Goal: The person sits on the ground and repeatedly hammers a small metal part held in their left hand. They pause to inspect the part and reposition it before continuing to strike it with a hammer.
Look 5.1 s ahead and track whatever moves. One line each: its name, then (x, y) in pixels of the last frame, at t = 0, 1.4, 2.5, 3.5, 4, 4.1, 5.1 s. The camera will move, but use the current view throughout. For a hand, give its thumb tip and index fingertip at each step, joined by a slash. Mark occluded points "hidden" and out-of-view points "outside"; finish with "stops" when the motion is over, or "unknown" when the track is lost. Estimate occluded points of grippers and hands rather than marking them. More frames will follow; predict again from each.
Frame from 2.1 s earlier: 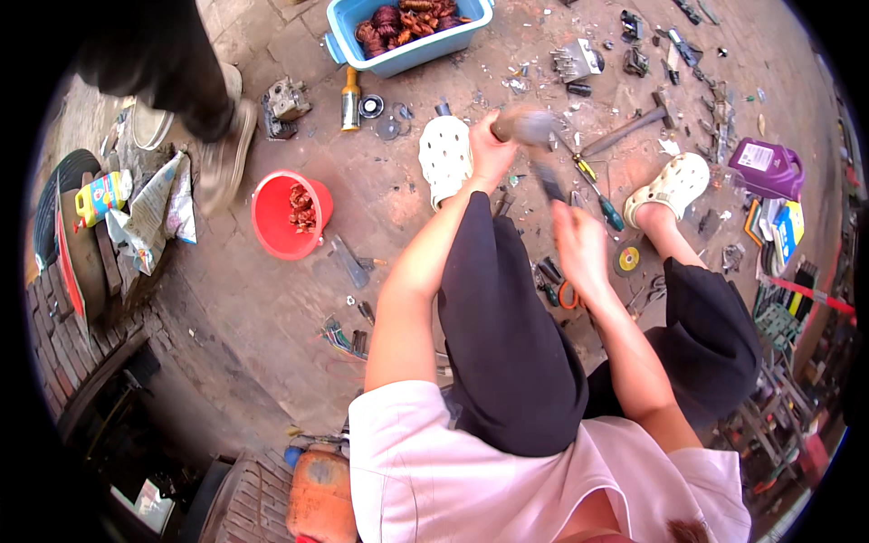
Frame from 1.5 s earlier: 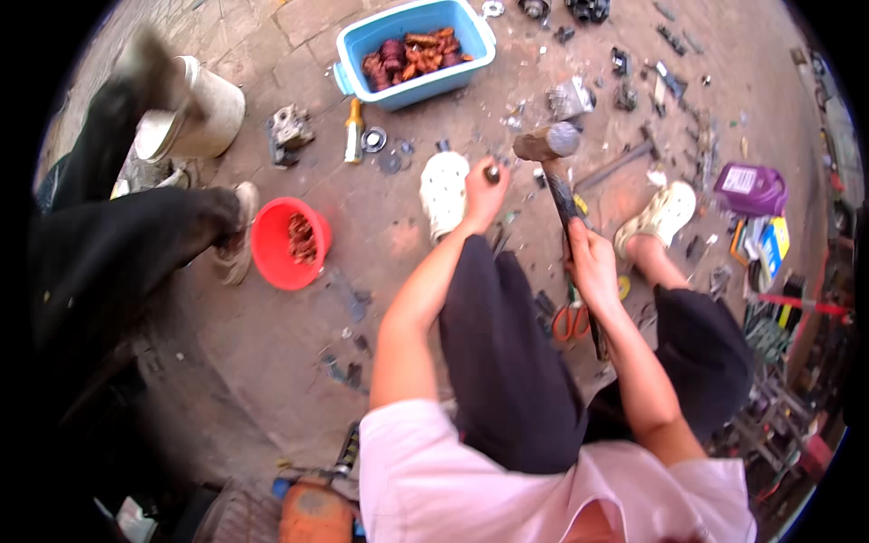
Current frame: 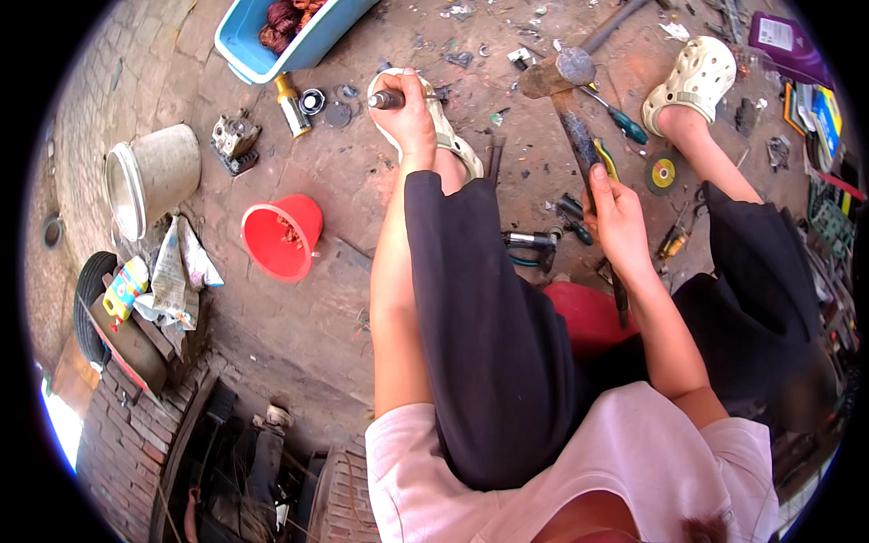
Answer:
large rusty hammer: (582, 147) (578, 145) (569, 111) (602, 119) (564, 170) stops
brown-handled screwdriver with metal cap: (392, 99) (416, 85) (475, 77) (398, 101) (355, 119) (337, 136) (279, 334)
small black cylindrical metal part: (443, 95) (443, 95) (443, 95) (443, 95) (443, 95) (443, 95) (598, 135)
left hand: (408, 70)/(409, 95) (432, 57)/(430, 84) (485, 67)/(475, 73) (411, 74)/(409, 99) (362, 89)/(366, 114) (345, 101)/(351, 126) (307, 264)/(312, 303)
right hand: (595, 167)/(587, 210) (586, 165)/(585, 209) (567, 143)/(571, 180) (612, 152)/(600, 191) (566, 189)/(583, 186) (560, 183)/(575, 173) (585, 156)/(614, 105)

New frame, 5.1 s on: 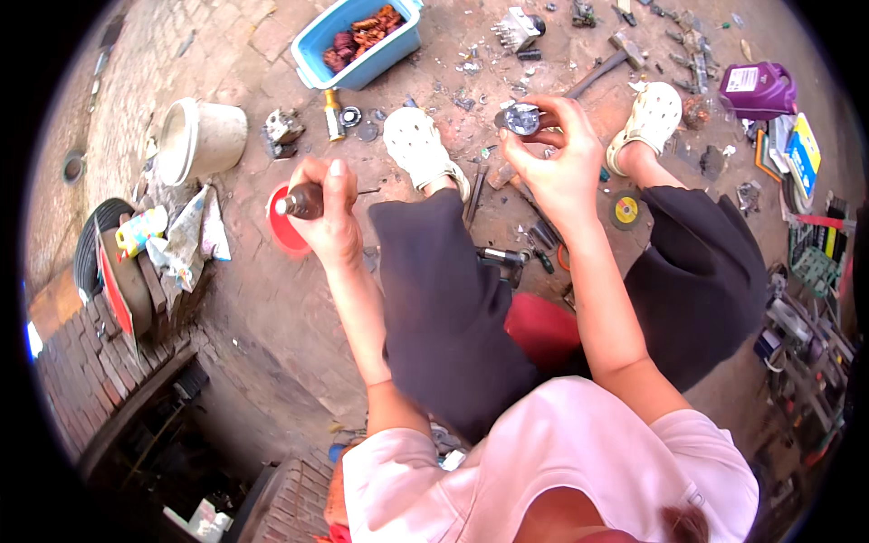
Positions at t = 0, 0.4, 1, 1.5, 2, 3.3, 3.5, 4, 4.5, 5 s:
brown-handled screwdriver with metal cap: (310, 201) (465, 374) (565, 309) (557, 313) (559, 321) (556, 321) (564, 318) (562, 298) (563, 293) (571, 297)
small black cylindrical metal part: (519, 119) (623, 496) (676, 443) (673, 451) (665, 483) (659, 506) (672, 491) (675, 466) (662, 466) (670, 479)
left hand: (347, 159)/(337, 190) (554, 368)/(557, 331) (604, 298)/(640, 271) (604, 300)/(633, 268) (615, 323)/(627, 276) (619, 332)/(623, 270) (629, 332)/(625, 272) (623, 316)/(601, 269) (612, 289)/(595, 256) (602, 278)/(601, 249)
right hand: (514, 135)/(531, 105) (589, 371)/(647, 326) (644, 382)/(685, 344) (668, 363)/(681, 337) (666, 380)/(678, 329) (633, 359)/(665, 324) (629, 339)/(660, 289) (638, 314)/(642, 247) (646, 299)/(647, 225) (641, 310)/(668, 237)

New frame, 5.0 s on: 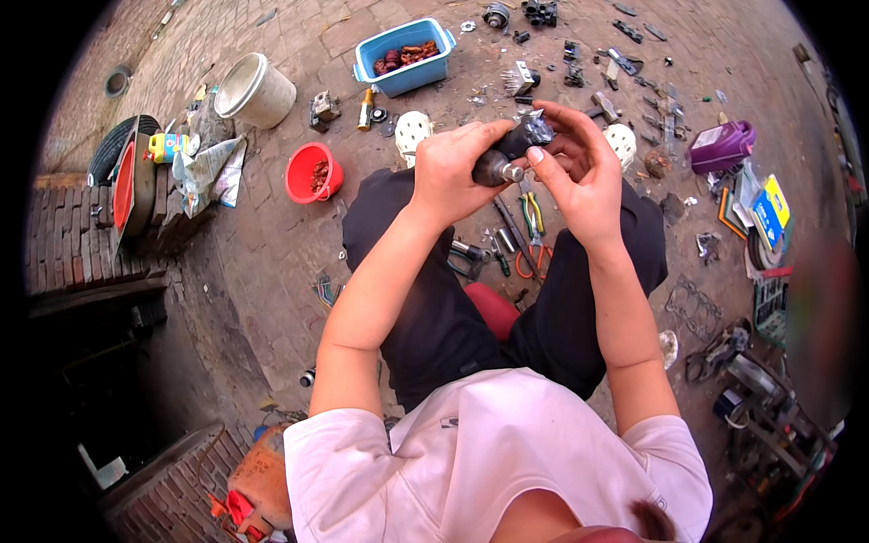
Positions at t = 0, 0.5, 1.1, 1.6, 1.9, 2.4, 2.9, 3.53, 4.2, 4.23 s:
brown-handled screwdriver with metal cap: (493, 168) (463, 152) (365, 87) (388, 97) (409, 108) (426, 116) (425, 119) (425, 112) (421, 123) (420, 122)
small black cylindrical metal part: (527, 133) (500, 135) (464, 150) (451, 140) (455, 145) (456, 143) stops
left hand: (516, 162)/(509, 129) (473, 152)/(482, 120) (390, 80)/(391, 80) (401, 84)/(408, 90) (424, 97)/(424, 103) (438, 108)/(435, 116) (441, 111)/(435, 119) (439, 104)/(434, 113) (436, 115)/(430, 123) (435, 114)/(430, 122)
right hand: (532, 153)/(542, 108) (503, 144)/(505, 112) (464, 159)/(477, 152) (449, 154)/(454, 143) (455, 160)/(455, 144) (458, 158)/(460, 144) (498, 186)/(509, 179) (499, 222)/(510, 216) stops

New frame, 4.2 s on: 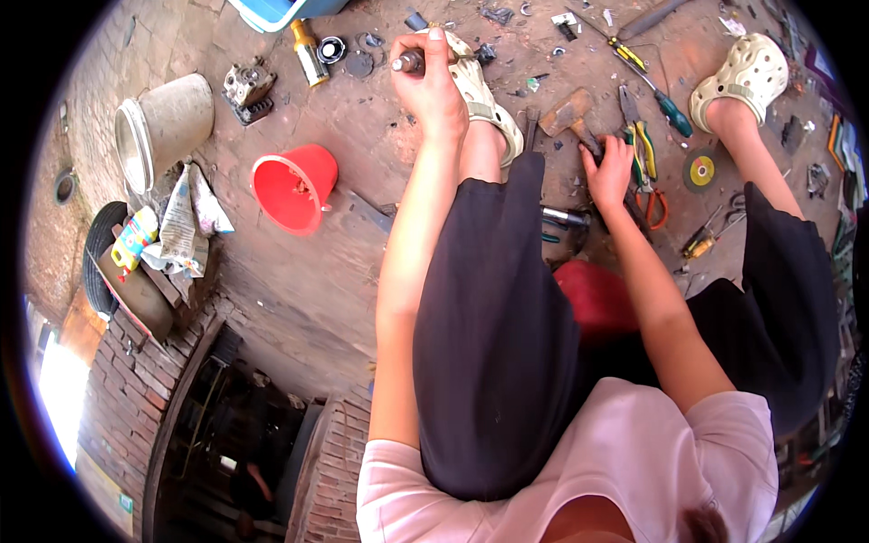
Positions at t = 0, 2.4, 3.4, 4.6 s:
large rusty hammer: (596, 152) (596, 152) (604, 151) (615, 145)
brown-handled screwdriver with metal cap: (414, 61) (420, 56) (436, 41) (422, 54)
left hand: (439, 35)/(434, 51) (444, 24)/(442, 48) (456, 9)/(461, 35) (438, 19)/(445, 47)
right hand: (585, 149)/(601, 142) (583, 149)/(600, 142) (588, 152)/(598, 160) (596, 157)/(604, 180)

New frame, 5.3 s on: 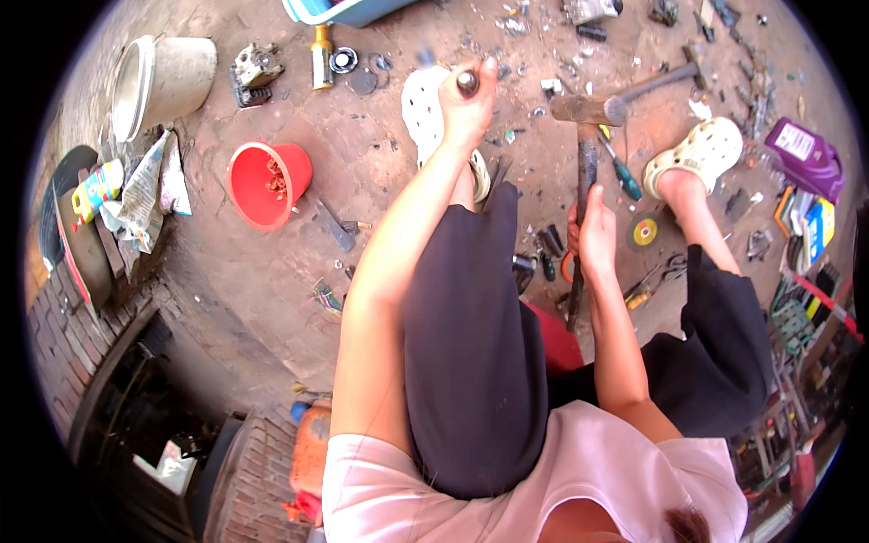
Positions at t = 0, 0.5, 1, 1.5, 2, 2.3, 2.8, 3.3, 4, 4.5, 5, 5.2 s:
large rusty hammer: (588, 170) (543, 162) (628, 170) (598, 168) (598, 153) (593, 157) (595, 154) (596, 167) (651, 168) (590, 164) (556, 204) (559, 201)
brown-handled screwdriver with metal cap: (467, 83) (499, 102) (426, 80) (427, 67) (439, 72) (448, 73) (467, 75) (527, 80) (444, 88) (436, 91) (385, 111) (387, 120)
left hand: (494, 62)/(481, 90) (512, 89)/(507, 84) (443, 53)/(444, 81) (445, 43)/(447, 70) (459, 47)/(458, 77) (469, 51)/(465, 77) (489, 52)/(479, 82) (535, 72)/(527, 75) (466, 67)/(460, 90) (462, 68)/(456, 91) (422, 66)/(416, 94) (414, 89)/(406, 117)
right hand: (602, 186)/(576, 223) (568, 172)/(567, 215) (649, 198)/(614, 238) (618, 193)/(597, 235) (618, 179)/(597, 226) (615, 182)/(594, 226) (619, 179)/(598, 224) (605, 179)/(599, 204) (677, 194)/(636, 234) (596, 185)/(593, 217) (556, 203)/(568, 209) (521, 147)/(521, 156)

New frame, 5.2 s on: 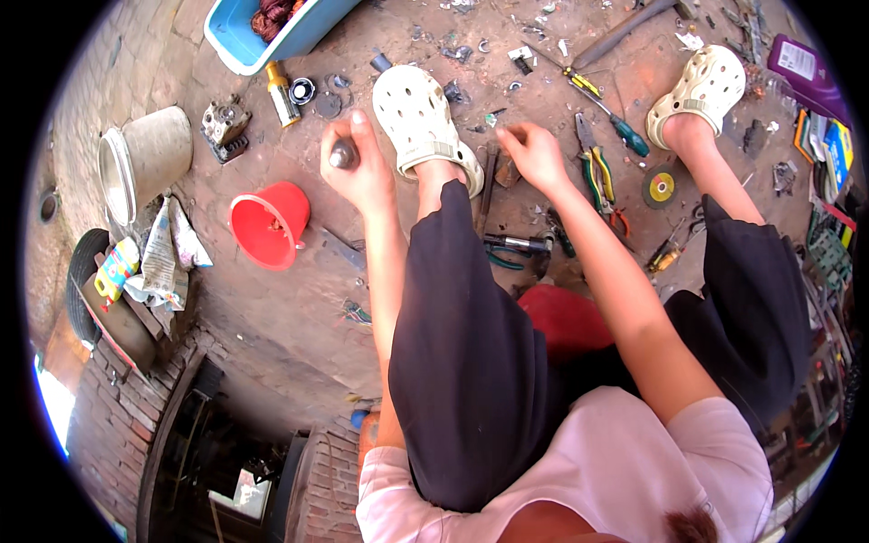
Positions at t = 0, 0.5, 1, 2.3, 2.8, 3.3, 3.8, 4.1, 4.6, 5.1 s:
brown-handled screwdriver with metal cap: (344, 153) (380, 154) (383, 156) (387, 161) (385, 172) (389, 174) (364, 135) (374, 86) (395, 77) (415, 82)
left hand: (359, 114)/(362, 144) (399, 119)/(396, 147) (402, 124)/(397, 148) (405, 125)/(402, 153) (405, 130)/(402, 157) (410, 133)/(404, 160) (387, 95)/(387, 122) (395, 55)/(394, 82) (417, 49)/(415, 71) (433, 55)/(429, 79)
right hand: (502, 130)/(506, 138) (451, 95)/(444, 104) (454, 89)/(445, 98) (443, 94)/(444, 103) (458, 96)/(465, 88) (451, 95)/(448, 71) (459, 91)/(461, 66) (517, 129)/(527, 109) (556, 201)/(570, 187) (558, 201)/(572, 189)

